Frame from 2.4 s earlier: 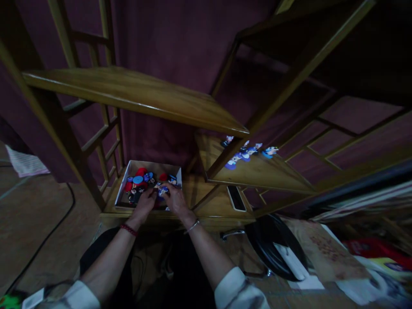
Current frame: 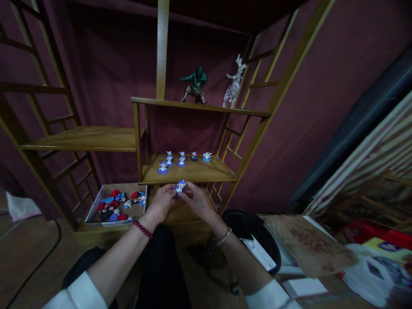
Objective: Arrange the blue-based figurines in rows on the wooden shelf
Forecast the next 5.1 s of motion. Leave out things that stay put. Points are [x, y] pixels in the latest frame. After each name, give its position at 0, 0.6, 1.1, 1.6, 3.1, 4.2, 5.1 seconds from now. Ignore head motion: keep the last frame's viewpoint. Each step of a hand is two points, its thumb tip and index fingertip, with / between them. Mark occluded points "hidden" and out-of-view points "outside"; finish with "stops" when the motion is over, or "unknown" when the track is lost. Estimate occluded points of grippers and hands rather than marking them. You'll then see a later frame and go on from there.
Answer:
white figurine with blue-purple base: [181, 186] [200, 173] [202, 164] stops
left hand: [179, 190]/[180, 186] [196, 180]/[199, 174] [198, 173]/[204, 169] [197, 171]/[201, 166] stops
right hand: [180, 194]/[179, 184] [197, 180]/[198, 172] [200, 169]/[201, 163] [198, 167]/[200, 162] [197, 159]/[195, 152] [195, 157]/[193, 154] [184, 156]/[180, 152]

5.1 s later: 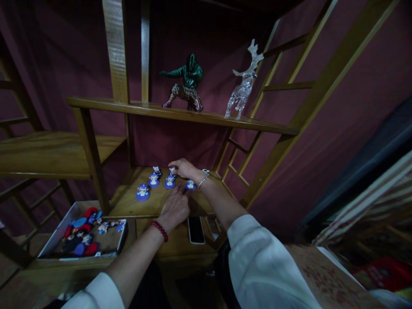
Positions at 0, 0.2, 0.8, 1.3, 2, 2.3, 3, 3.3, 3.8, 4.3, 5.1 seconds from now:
left hand: [186, 200]/[193, 190] [187, 199]/[194, 190] [187, 200]/[194, 190] [185, 200]/[193, 190] [186, 200]/[192, 191] [180, 183]/[187, 178] [158, 172]/[163, 169] [157, 173]/[163, 173] [157, 171]/[161, 173] [159, 172]/[162, 172] [194, 188]/[198, 190]
right hand: [172, 173]/[168, 168] [173, 174]/[169, 171] [173, 172]/[170, 170] [179, 166]/[175, 158] [190, 189]/[195, 176] unknown

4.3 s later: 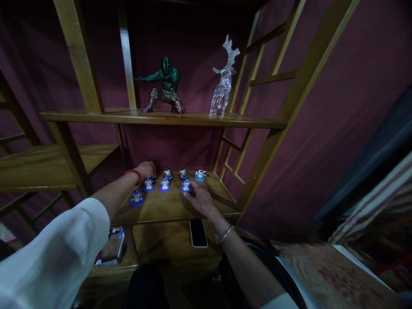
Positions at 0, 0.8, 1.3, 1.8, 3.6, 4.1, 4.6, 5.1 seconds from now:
left hand: [153, 176]/[157, 176] [184, 190]/[188, 192] [185, 208]/[187, 198] [184, 204]/[184, 194] [171, 226]/[180, 213] [131, 267]/[143, 258] [89, 263]/[101, 256] [67, 265]/[77, 257]
right hand: [185, 192]/[186, 183] [185, 192]/[185, 183] [184, 191]/[184, 183] [183, 191]/[182, 184] [198, 187]/[198, 184] [171, 216]/[173, 211] [90, 265]/[91, 262] [84, 251]/[84, 246]

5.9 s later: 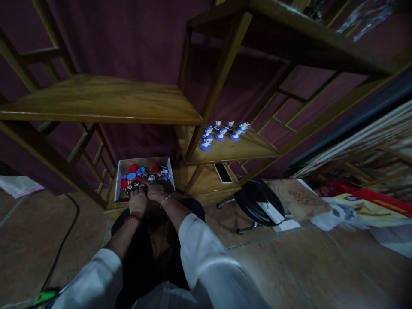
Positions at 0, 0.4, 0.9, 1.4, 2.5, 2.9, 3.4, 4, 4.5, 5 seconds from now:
left hand: [145, 195]/[143, 192] [149, 194]/[146, 189] [148, 196]/[147, 183] [147, 195]/[146, 184] [143, 195]/[147, 190] [144, 196]/[147, 190] [145, 197]/[148, 191] [146, 197]/[148, 190] [144, 198]/[146, 191] [141, 197]/[144, 189]
right hand: [148, 192]/[143, 185] [148, 189]/[144, 183] [150, 184]/[149, 177] [150, 189]/[149, 185] [149, 192]/[148, 190] [150, 193]/[148, 190] [150, 194]/[148, 191] [151, 194]/[150, 191] [146, 194]/[148, 191] [146, 190]/[146, 189]

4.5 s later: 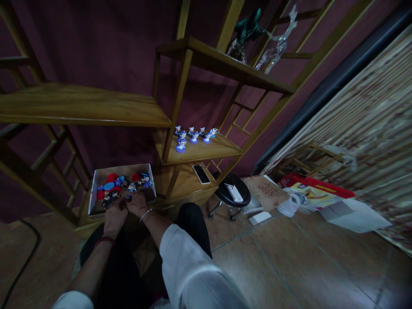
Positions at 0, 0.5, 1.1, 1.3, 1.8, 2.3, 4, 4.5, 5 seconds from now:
white figurine with blue-purple base: [128, 197] [126, 195] [133, 192] [134, 190] [133, 191] stops
left hand: [123, 205]/[125, 198] [120, 205]/[123, 196] [127, 202]/[127, 199] [127, 201]/[126, 198] [129, 199]/[127, 196] [126, 199]/[125, 196] [130, 188]/[132, 184] [134, 185]/[134, 182] [129, 197]/[131, 193]
right hand: [126, 201]/[128, 198] [125, 197]/[125, 196] [135, 195]/[134, 189] [135, 193]/[133, 187] [134, 192]/[132, 186] [135, 192]/[132, 186] [140, 189]/[137, 186] stops

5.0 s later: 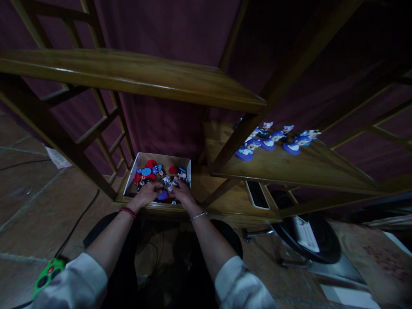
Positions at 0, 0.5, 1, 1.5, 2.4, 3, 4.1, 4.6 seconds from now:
white figurine with blue-purple base: [165, 190] [165, 190] [168, 184] [169, 181] stops
left hand: [160, 192]/[164, 187] [160, 197]/[164, 190] [164, 190]/[169, 184] [168, 187]/[168, 180] [165, 181]/[167, 177] [164, 179]/[167, 176] [165, 180]/[165, 180] [166, 183]/[168, 178]
right hand: [173, 185]/[171, 181] [169, 185]/[169, 181] [169, 183]/[168, 177] [171, 184]/[171, 174] [174, 180]/[174, 173] stops

